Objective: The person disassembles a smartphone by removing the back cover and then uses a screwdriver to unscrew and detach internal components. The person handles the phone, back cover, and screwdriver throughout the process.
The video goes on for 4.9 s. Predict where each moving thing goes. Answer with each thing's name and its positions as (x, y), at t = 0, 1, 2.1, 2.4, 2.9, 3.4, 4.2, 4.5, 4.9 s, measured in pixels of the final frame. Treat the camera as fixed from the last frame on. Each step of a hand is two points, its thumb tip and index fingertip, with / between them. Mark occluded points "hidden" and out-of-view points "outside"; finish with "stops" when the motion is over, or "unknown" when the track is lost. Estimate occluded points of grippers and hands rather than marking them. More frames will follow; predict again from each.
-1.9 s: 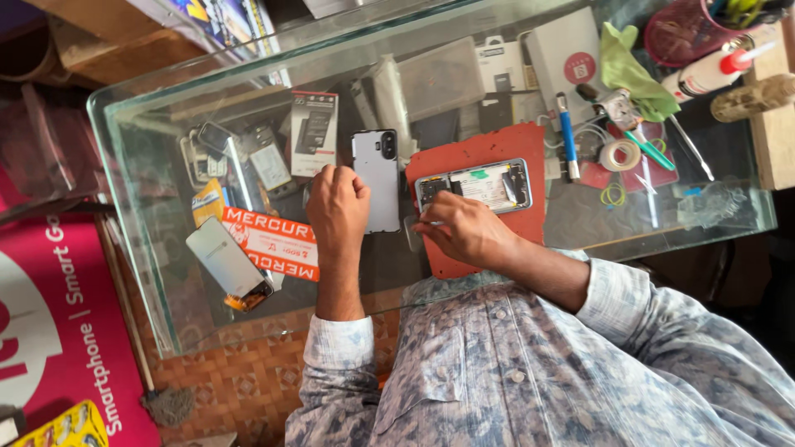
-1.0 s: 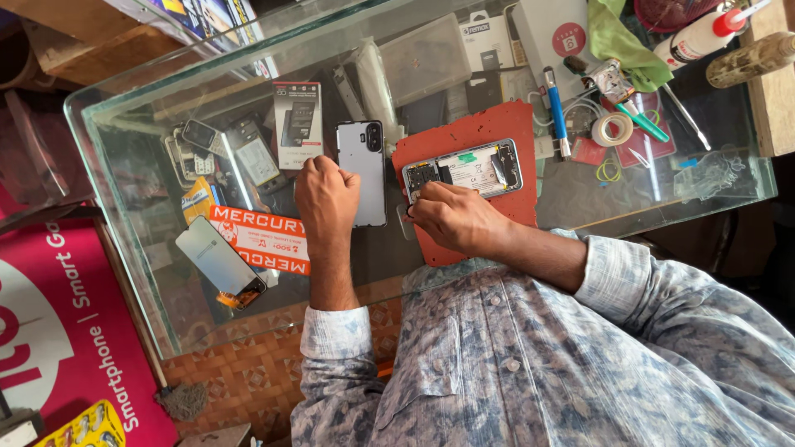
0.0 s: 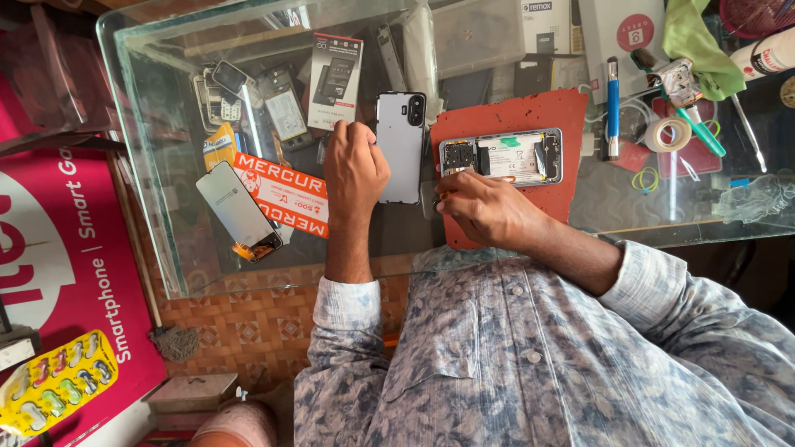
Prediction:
orange precision screwdriver: (442, 195) (549, 241) (548, 233) (579, 231) (570, 236) (560, 238) (576, 228) (571, 228) (545, 224)
left hand: (367, 141)/(366, 138) (488, 233)/(480, 227) (512, 220)/(506, 211) (522, 216)/(509, 209) (519, 218)/(508, 214) (523, 219)/(508, 211) (517, 220)/(489, 207) stops
right hand: (448, 208)/(444, 201) (523, 244)/(602, 236) (529, 232)/(567, 228) (549, 229)/(612, 237) (540, 235)/(600, 241) (538, 230)/(592, 230) (548, 227)/(613, 231) (544, 230)/(608, 228) (530, 227)/(577, 223)

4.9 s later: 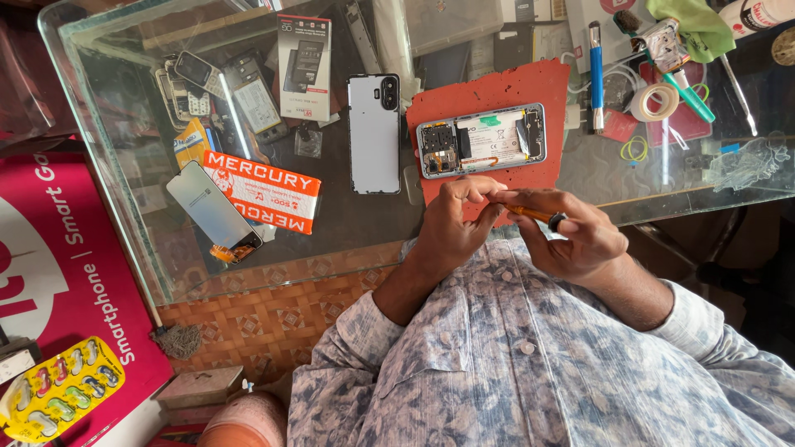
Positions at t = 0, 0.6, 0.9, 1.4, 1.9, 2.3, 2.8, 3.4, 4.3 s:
orange precision screwdriver: (532, 215) (538, 215) (535, 213) (521, 208) (569, 145) (649, 139) (630, 145) (614, 159) (560, 189)
left hand: (502, 204)/(475, 195) (503, 204)/(478, 189) (502, 203)/(478, 189) (498, 200)/(479, 186) (498, 186)/(481, 174) (511, 195)/(512, 186) (506, 201)/(507, 189) (513, 205)/(508, 191) (515, 188)/(487, 169)
right hand: (517, 217)/(564, 214) (520, 213)/(575, 214) (518, 213)/(567, 217) (512, 208)/(541, 204) (564, 149)/(611, 134) (629, 145)/(696, 135) (612, 151)/(681, 136) (595, 164)/(659, 154) (548, 200)/(604, 190)

